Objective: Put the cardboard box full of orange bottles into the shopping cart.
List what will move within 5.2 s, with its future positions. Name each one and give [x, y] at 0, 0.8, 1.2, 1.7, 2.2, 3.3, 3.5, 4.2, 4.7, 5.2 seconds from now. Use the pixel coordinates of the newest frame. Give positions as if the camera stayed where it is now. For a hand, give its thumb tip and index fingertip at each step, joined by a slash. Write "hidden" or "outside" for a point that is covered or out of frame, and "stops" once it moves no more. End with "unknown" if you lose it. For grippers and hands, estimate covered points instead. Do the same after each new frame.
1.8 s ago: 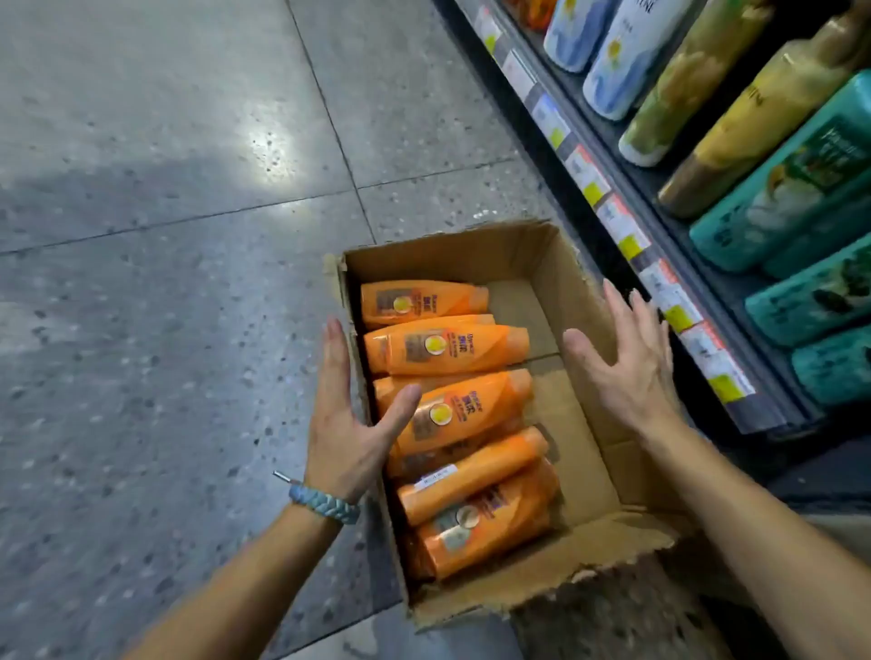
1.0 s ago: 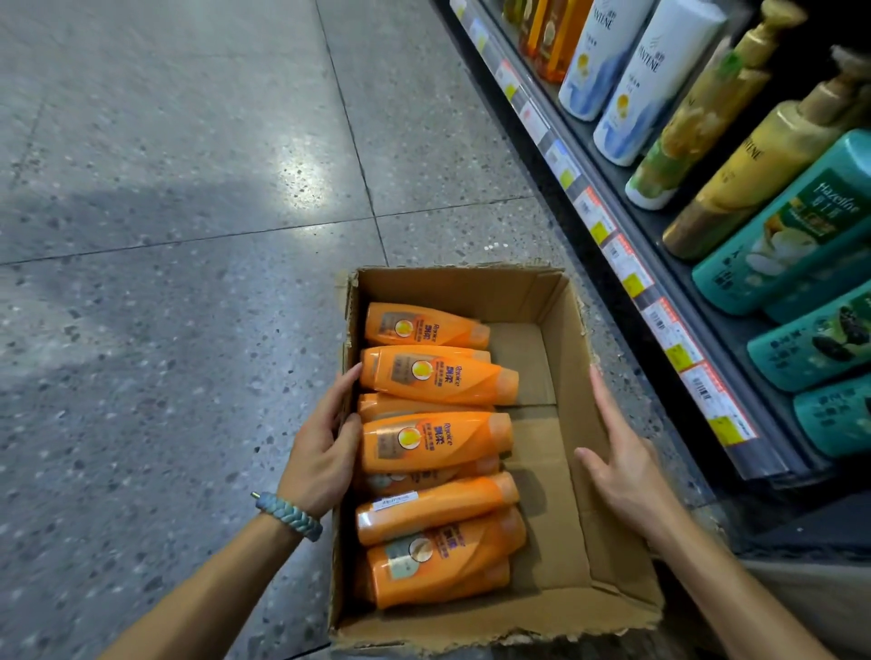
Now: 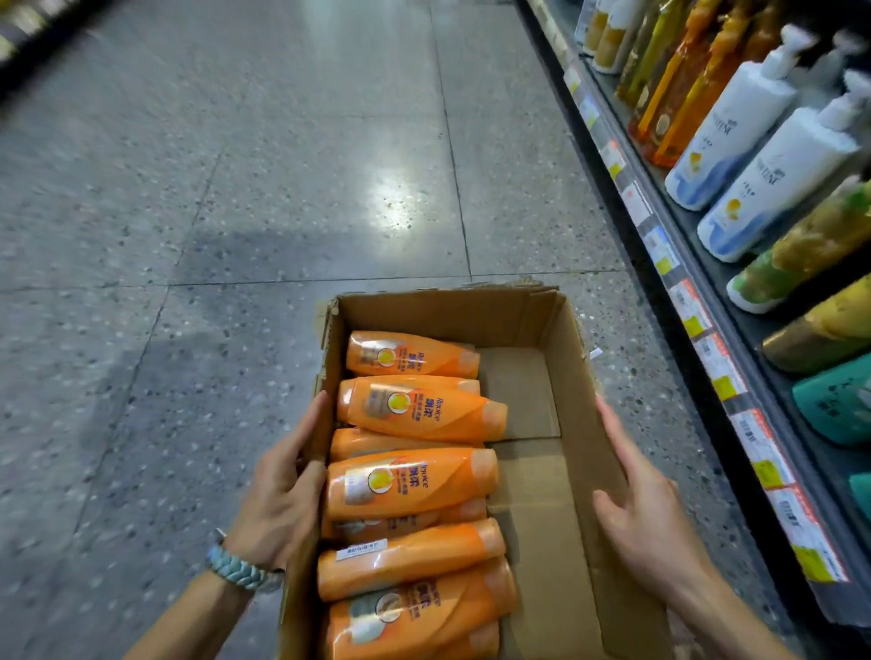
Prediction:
open cardboard box: [456, 483] hidden hidden hidden outside outside outside outside outside outside

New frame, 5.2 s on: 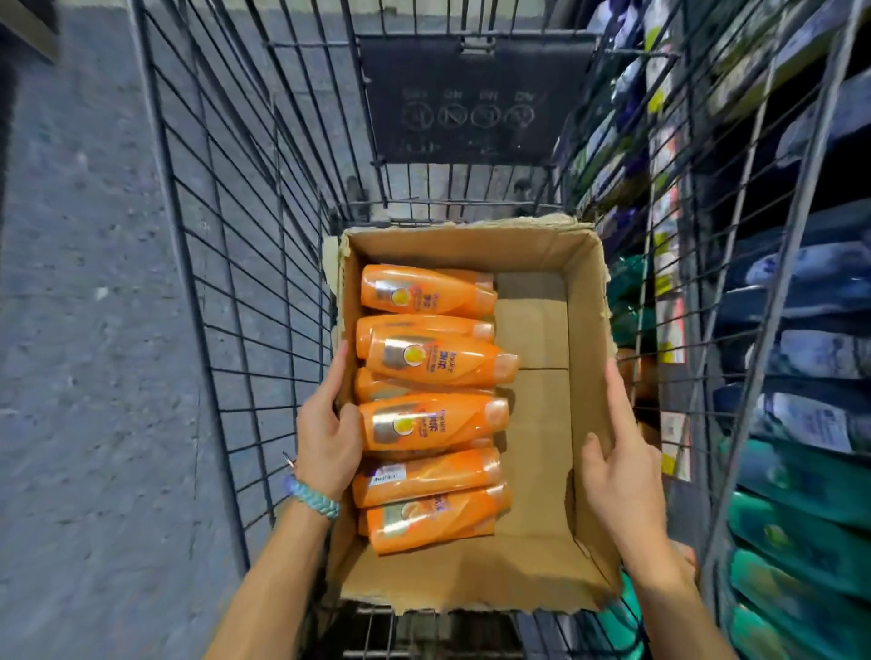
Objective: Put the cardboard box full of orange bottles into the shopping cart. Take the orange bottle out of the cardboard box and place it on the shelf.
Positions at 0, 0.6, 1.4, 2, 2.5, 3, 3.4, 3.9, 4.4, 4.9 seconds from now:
open cardboard box: [472, 415] [468, 438] [488, 509] [488, 509] [488, 509] [488, 509] [488, 509] hidden hidden hidden
orange shampoo bottle: [441, 359] [441, 359] [441, 359] [441, 359] [493, 490] [544, 532] hidden hidden hidden hidden
orange shampoo bottle: [433, 422] [433, 422] [433, 422] [433, 422] [463, 517] [500, 565] hidden hidden hidden hidden
left hand: [345, 397]/[339, 337] [354, 428]/[352, 372] [444, 468]/[402, 388] [438, 495]/[508, 411] [435, 451]/[508, 407] [472, 497]/[540, 415] unknown
right hand: [590, 430]/[616, 357] [565, 450]/[579, 389] [556, 491]/[605, 441] [438, 496]/[497, 506] [443, 454]/[483, 492] [478, 481]/[508, 507] outside unknown

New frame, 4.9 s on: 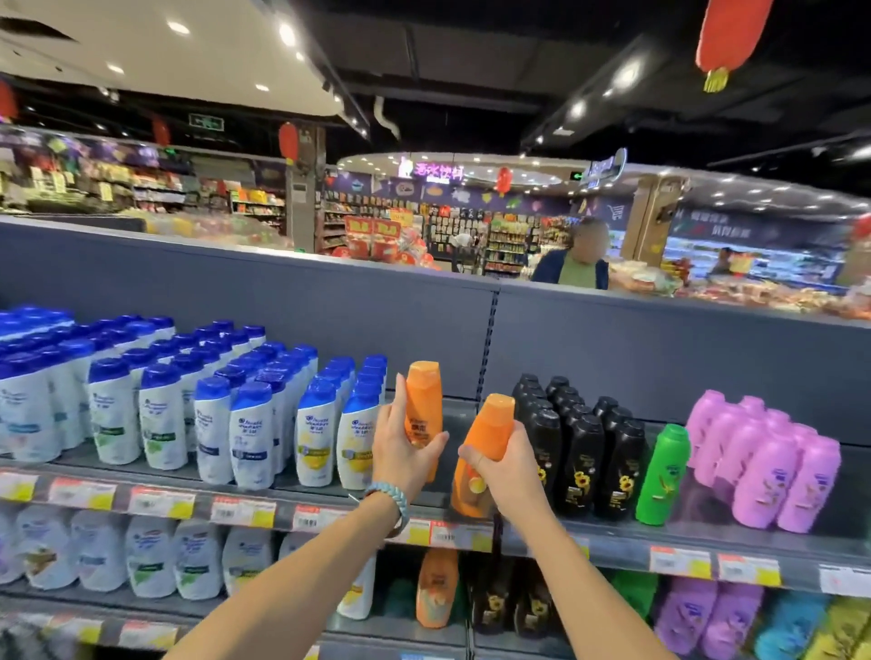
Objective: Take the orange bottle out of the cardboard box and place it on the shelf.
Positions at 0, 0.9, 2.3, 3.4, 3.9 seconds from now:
orange shampoo bottle: [423, 415] [416, 397] stops
orange shampoo bottle: [482, 455] [466, 418] [461, 419] [451, 398] [448, 399]
left hand: [448, 431]/[396, 374] [429, 411]/[397, 373] [442, 420]/[418, 392] [432, 464]/[423, 447] [433, 464]/[425, 447]
right hand: [457, 446]/[489, 421] [447, 412]/[468, 396] [442, 413]/[465, 395] [433, 391]/[457, 379] [431, 392]/[457, 380]

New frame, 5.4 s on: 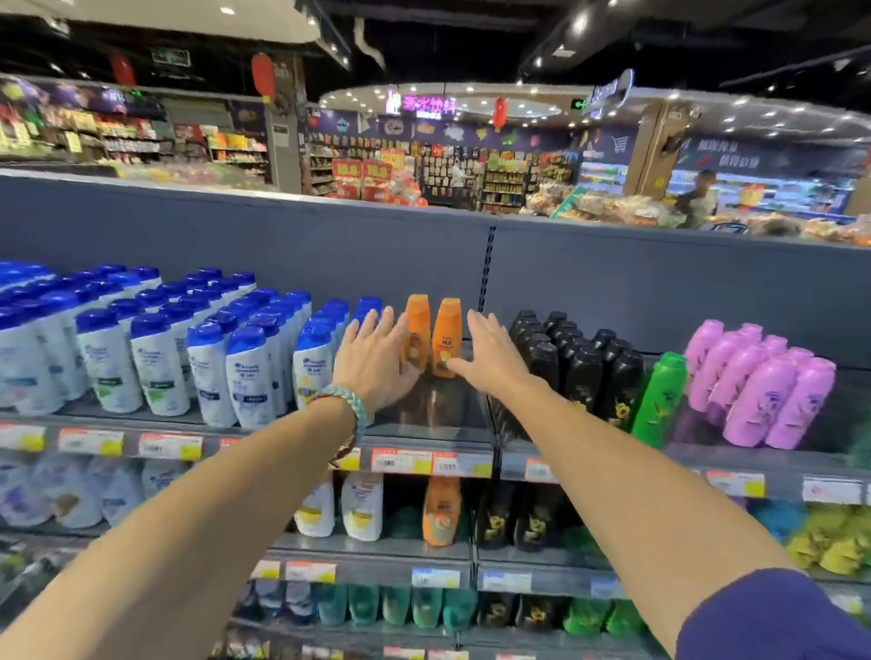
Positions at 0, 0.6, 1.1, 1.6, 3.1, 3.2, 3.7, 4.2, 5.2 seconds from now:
orange shampoo bottle: hidden outside outside outside outside outside [335, 588] [410, 418] [423, 354]
orange shampoo bottle: hidden outside outside outside outside outside [403, 629] [477, 467] [483, 359]
left hand: [410, 362]/[405, 310] [360, 508]/[342, 444] outside outside outside outside [344, 589]/[332, 584] [420, 417]/[404, 407] [442, 375]/[418, 352]
right hand: [447, 356]/[473, 305] [397, 488]/[417, 438] outside outside outside outside [362, 635]/[402, 583] [454, 436]/[459, 434] [460, 357]/[475, 337]

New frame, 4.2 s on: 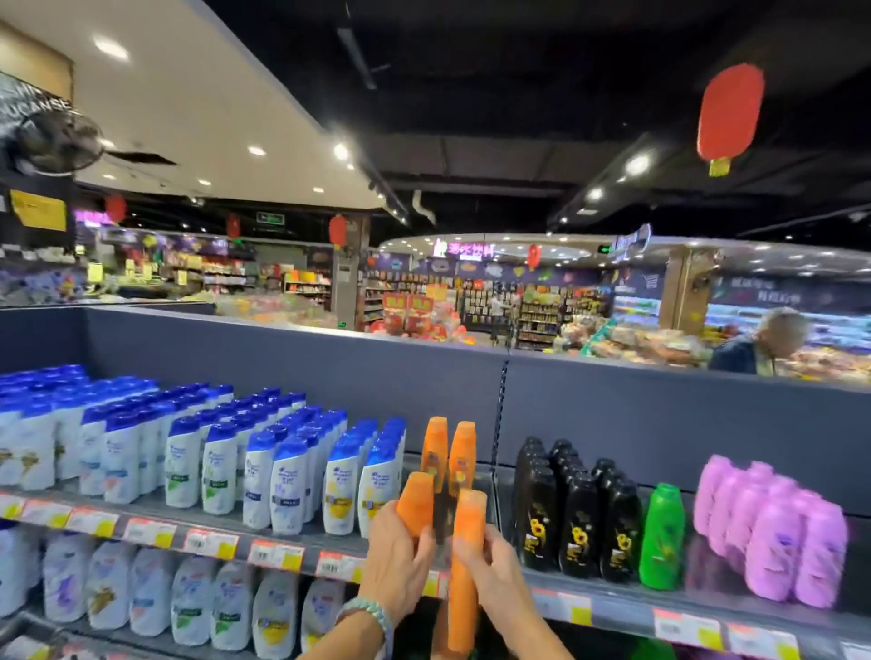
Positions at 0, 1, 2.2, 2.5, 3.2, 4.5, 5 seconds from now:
orange shampoo bottle: [412, 520] [434, 469] [430, 468] [436, 462] [430, 469] [434, 455] [429, 453]
orange shampoo bottle: [465, 572] [485, 479] [490, 454] [491, 466] [491, 465] stops
left hand: [423, 522]/[411, 512] [451, 491]/[431, 467] [450, 481]/[419, 454] [458, 479]/[430, 453] [450, 483]/[417, 455] [454, 470]/[425, 437] [449, 467]/[416, 448]
right hand: [448, 541]/[455, 542] [465, 473]/[479, 456] [480, 441]/[499, 440] [481, 452]/[497, 449] [481, 451]/[506, 447] [464, 566]/[477, 576] [466, 561]/[478, 563]

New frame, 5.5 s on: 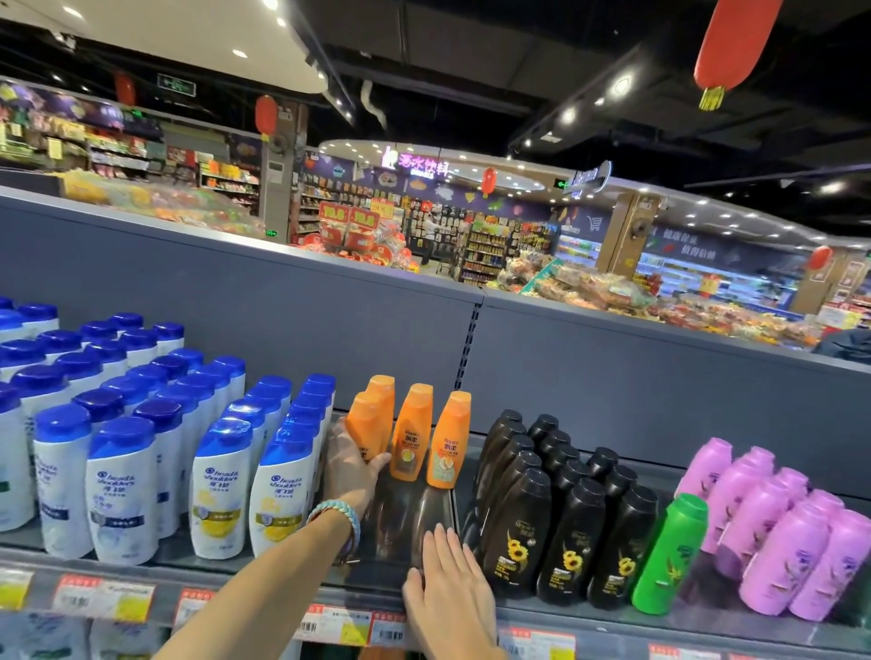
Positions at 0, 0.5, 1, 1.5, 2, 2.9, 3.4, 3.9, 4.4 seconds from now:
left hand: [391, 452]/[342, 420] [392, 450]/[344, 415] [393, 453]/[335, 413] [393, 483]/[342, 455] [369, 592]/[361, 492] outside outside outside outside
right hand: [408, 587]/[422, 572] [405, 593]/[416, 576] [404, 566]/[420, 518] [417, 565]/[438, 518] [391, 564]/[407, 514] outside outside outside outside

